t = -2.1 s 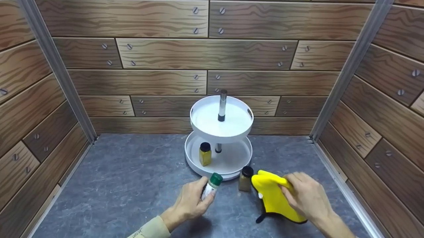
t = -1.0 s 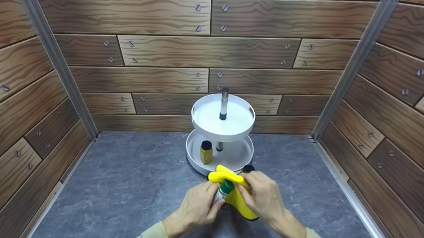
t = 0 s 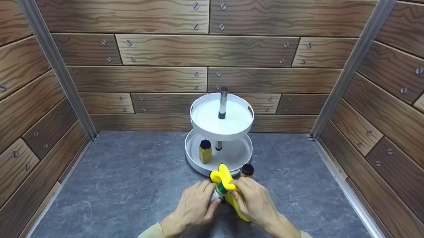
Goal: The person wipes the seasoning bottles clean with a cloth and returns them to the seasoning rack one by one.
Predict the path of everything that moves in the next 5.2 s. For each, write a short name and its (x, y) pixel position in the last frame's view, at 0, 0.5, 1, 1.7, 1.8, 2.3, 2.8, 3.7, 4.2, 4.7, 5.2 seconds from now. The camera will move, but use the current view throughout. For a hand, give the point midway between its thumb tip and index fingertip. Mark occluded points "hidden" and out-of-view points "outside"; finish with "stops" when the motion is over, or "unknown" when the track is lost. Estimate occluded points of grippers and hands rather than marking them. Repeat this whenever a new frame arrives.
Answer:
green-capped seasoning bottle: (219, 192) (221, 193) (218, 191) (219, 183) (220, 183) (217, 180) (219, 183) (213, 176) (216, 179) (218, 186) (211, 188)
yellow cloth with black trim: (229, 188) (231, 196) (231, 188) (232, 191) (232, 191) (228, 196) (229, 206) (224, 199) (226, 203) (229, 194) (229, 195)
left hand: (224, 195) (224, 197) (225, 194) (227, 188) (229, 188) (228, 185) (229, 185) (224, 177) (226, 181) (227, 188) (220, 190)
right hand: (235, 189) (235, 184) (236, 188) (238, 180) (236, 182) (233, 192) (235, 188) (230, 193) (231, 187) (233, 180) (239, 182)

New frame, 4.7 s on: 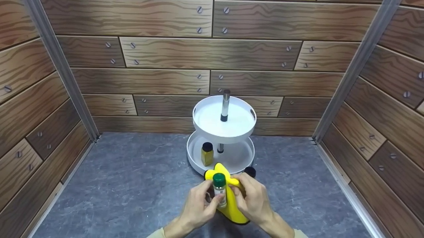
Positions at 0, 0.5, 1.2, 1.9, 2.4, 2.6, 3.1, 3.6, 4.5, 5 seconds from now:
green-capped seasoning bottle: (220, 189) (213, 190) (202, 194) (196, 198) (196, 199) (196, 198) (196, 198) (198, 196) (207, 195) (211, 190)
left hand: (229, 191) (222, 193) (211, 197) (204, 203) (204, 202) (204, 201) (204, 201) (206, 200) (214, 200) (220, 194)
right hand: (235, 183) (241, 185) (244, 187) (244, 188) (244, 189) (244, 190) (244, 190) (245, 190) (241, 187) (235, 186)

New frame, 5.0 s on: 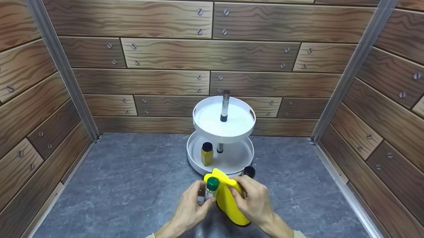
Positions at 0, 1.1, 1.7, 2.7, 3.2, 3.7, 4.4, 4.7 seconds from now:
green-capped seasoning bottle: (211, 189) (216, 186) (211, 181) (212, 184) (208, 184) (201, 186) (193, 193) (192, 198)
yellow cloth with black trim: (228, 198) (228, 198) (223, 205) (223, 205) (222, 210) (226, 206) (231, 204) (231, 204)
left hand: (220, 193) (226, 188) (221, 182) (221, 186) (217, 185) (208, 188) (199, 195) (199, 199)
right hand: (235, 185) (230, 185) (228, 199) (227, 198) (230, 198) (236, 192) (242, 191) (242, 191)

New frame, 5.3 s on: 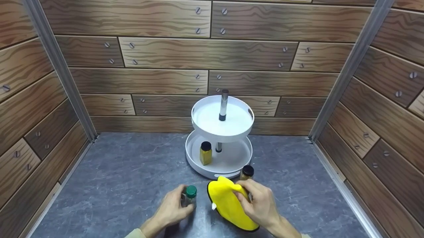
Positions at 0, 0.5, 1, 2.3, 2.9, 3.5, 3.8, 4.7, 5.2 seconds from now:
green-capped seasoning bottle: (190, 197) (190, 196) (192, 195) (210, 190) (207, 181) (213, 188) (213, 186) (211, 184) (215, 190)
yellow cloth with black trim: (229, 204) (228, 205) (229, 205) (224, 199) (221, 203) (226, 199) (225, 195) (224, 208) (228, 201)
left hand: (199, 199) (197, 200) (201, 195) (219, 191) (217, 182) (223, 187) (222, 187) (220, 183) (223, 190)
right hand: (239, 190) (239, 190) (239, 190) (228, 185) (223, 197) (227, 184) (227, 188) (226, 193) (230, 184)

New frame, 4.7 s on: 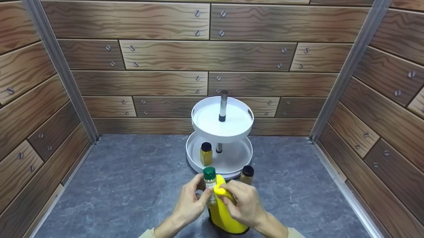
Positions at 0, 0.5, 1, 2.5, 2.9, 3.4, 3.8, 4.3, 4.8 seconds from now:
green-capped seasoning bottle: (211, 184) (215, 190) (206, 188) (189, 198) (189, 197) (191, 194) (191, 194) (198, 189) (209, 187)
yellow cloth with black trim: (224, 208) (228, 201) (226, 200) (225, 201) (226, 201) (225, 202) (225, 200) (224, 196) (223, 197)
left hand: (220, 183) (223, 190) (214, 188) (198, 200) (197, 201) (198, 198) (199, 194) (207, 187) (217, 186)
right hand: (225, 193) (230, 184) (232, 186) (235, 187) (235, 187) (234, 187) (234, 186) (231, 181) (226, 181)

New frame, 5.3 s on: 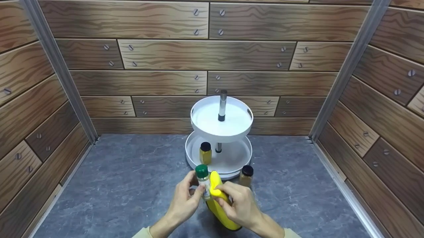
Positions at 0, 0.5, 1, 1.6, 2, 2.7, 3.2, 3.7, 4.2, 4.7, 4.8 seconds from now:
right hand: (221, 195) (221, 192) (222, 182) (220, 195) (222, 184) (225, 188) (228, 190) (228, 186) stops

